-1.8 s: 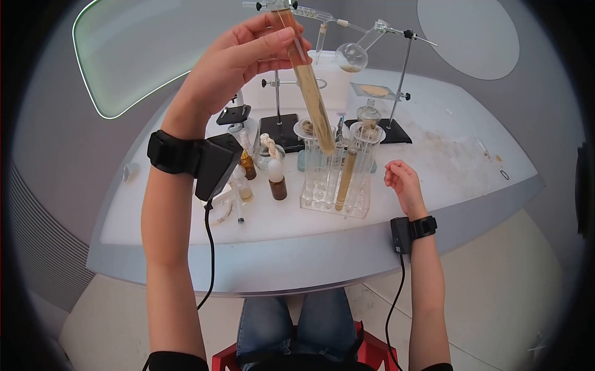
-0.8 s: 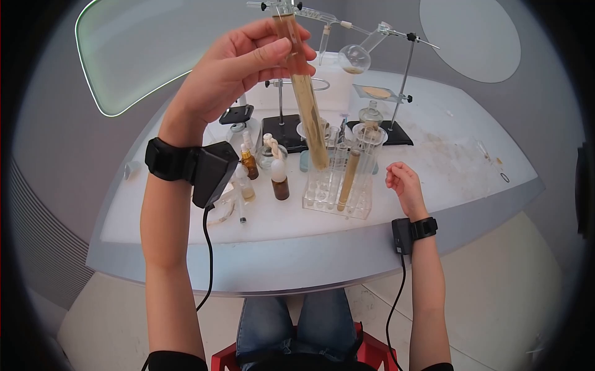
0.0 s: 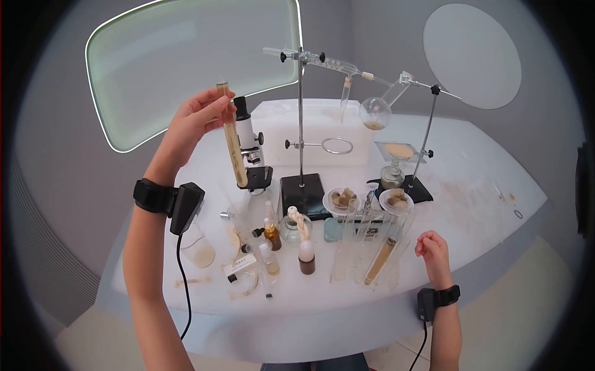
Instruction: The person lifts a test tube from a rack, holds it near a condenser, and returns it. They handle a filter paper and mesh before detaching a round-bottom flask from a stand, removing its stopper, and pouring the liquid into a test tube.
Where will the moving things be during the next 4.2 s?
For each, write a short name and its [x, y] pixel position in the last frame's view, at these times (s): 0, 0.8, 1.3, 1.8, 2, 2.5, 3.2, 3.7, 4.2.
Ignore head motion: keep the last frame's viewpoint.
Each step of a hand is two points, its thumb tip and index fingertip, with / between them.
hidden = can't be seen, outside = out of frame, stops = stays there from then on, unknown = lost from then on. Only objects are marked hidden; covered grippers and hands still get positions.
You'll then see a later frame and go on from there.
glass test tube: [232, 135] [236, 82] [226, 66] [227, 76] [240, 71] [254, 55] stops
left hand: [225, 97]/[235, 97] [238, 56]/[246, 60] [238, 48]/[242, 51] [245, 60]/[247, 60] [249, 62]/[253, 61] [252, 57]/[255, 56] [252, 56]/[257, 53] stops
right hand: [425, 238]/[420, 241] [382, 62]/[381, 59] [322, 71]/[323, 64] [326, 71]/[326, 65] [317, 69]/[325, 66] [341, 48]/[340, 49] [452, 78]/[456, 85] [432, 59]/[428, 64] [425, 62]/[421, 68]

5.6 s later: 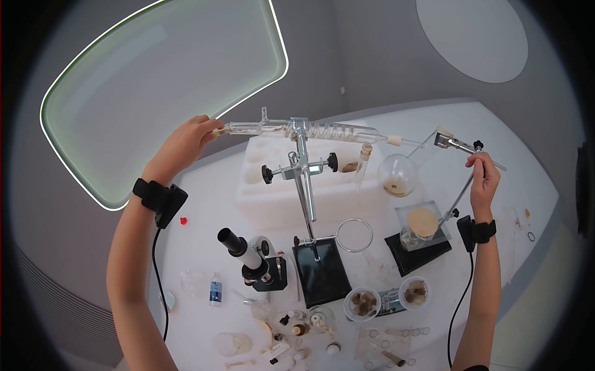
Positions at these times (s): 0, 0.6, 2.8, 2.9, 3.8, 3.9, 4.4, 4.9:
glass test tube: [218, 133] [218, 132] [217, 131] [218, 133] [218, 133] [218, 132] [215, 132] [198, 151]

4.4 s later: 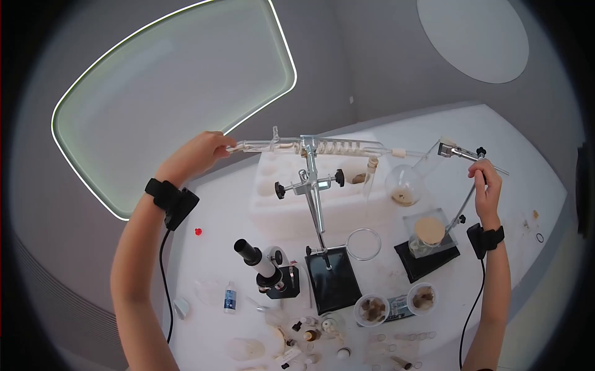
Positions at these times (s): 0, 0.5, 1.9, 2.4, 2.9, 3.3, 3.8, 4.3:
glass test tube: [230, 148] [215, 166] [236, 176] [234, 176] [229, 177] [221, 171] [232, 153] [232, 150]
left hand: [225, 152]/[233, 145] [227, 156]/[234, 151] [239, 165]/[241, 163] [238, 165]/[242, 161] [236, 164]/[240, 160] [228, 161]/[232, 155] [227, 157]/[233, 149] [225, 155]/[233, 146]

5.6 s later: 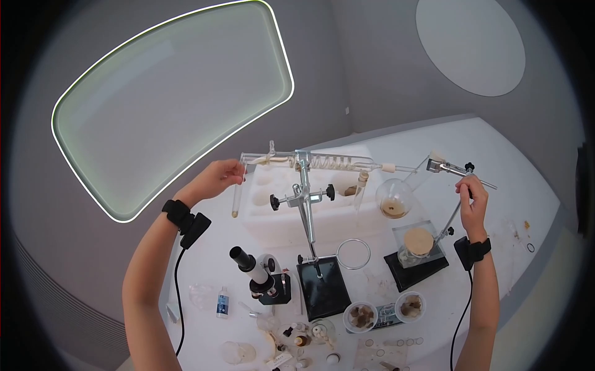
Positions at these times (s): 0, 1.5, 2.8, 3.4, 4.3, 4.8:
glass test tube: [238, 190] [219, 176] [229, 162] [229, 158] [208, 178] [162, 236]
left hand: [242, 178]/[240, 179] [227, 169]/[231, 161] [224, 164]/[232, 160] [225, 160]/[233, 158] [214, 167]/[216, 163] [132, 222]/[130, 206]

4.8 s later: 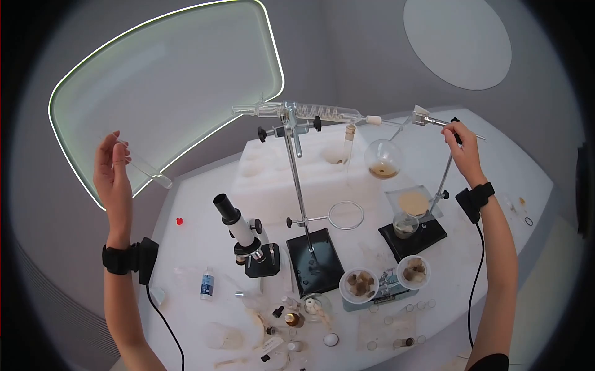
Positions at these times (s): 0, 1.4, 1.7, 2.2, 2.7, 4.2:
glass test tube: [145, 167] outside outside outside outside [378, 349]
left hand: [119, 144]/[121, 133] outside outside outside outside [374, 357]/[381, 350]
right hand: [446, 132]/[447, 133] [496, 273]/[484, 272] [514, 271]/[504, 271] [518, 240]/[512, 237] [486, 220]/[488, 209] [455, 147]/[455, 131]

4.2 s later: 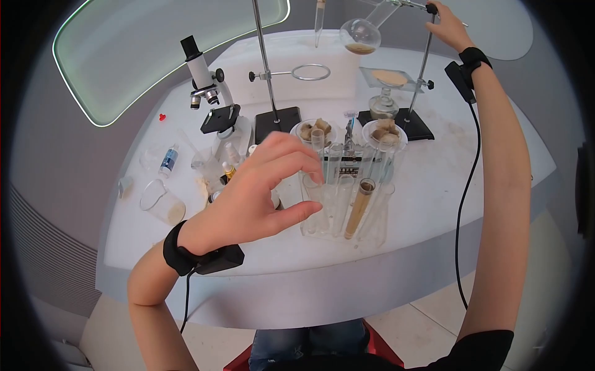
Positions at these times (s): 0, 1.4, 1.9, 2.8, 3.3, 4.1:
left hand: [310, 204]/[317, 182] [260, 8]/[261, 12] [259, 8]/[258, 17] stops

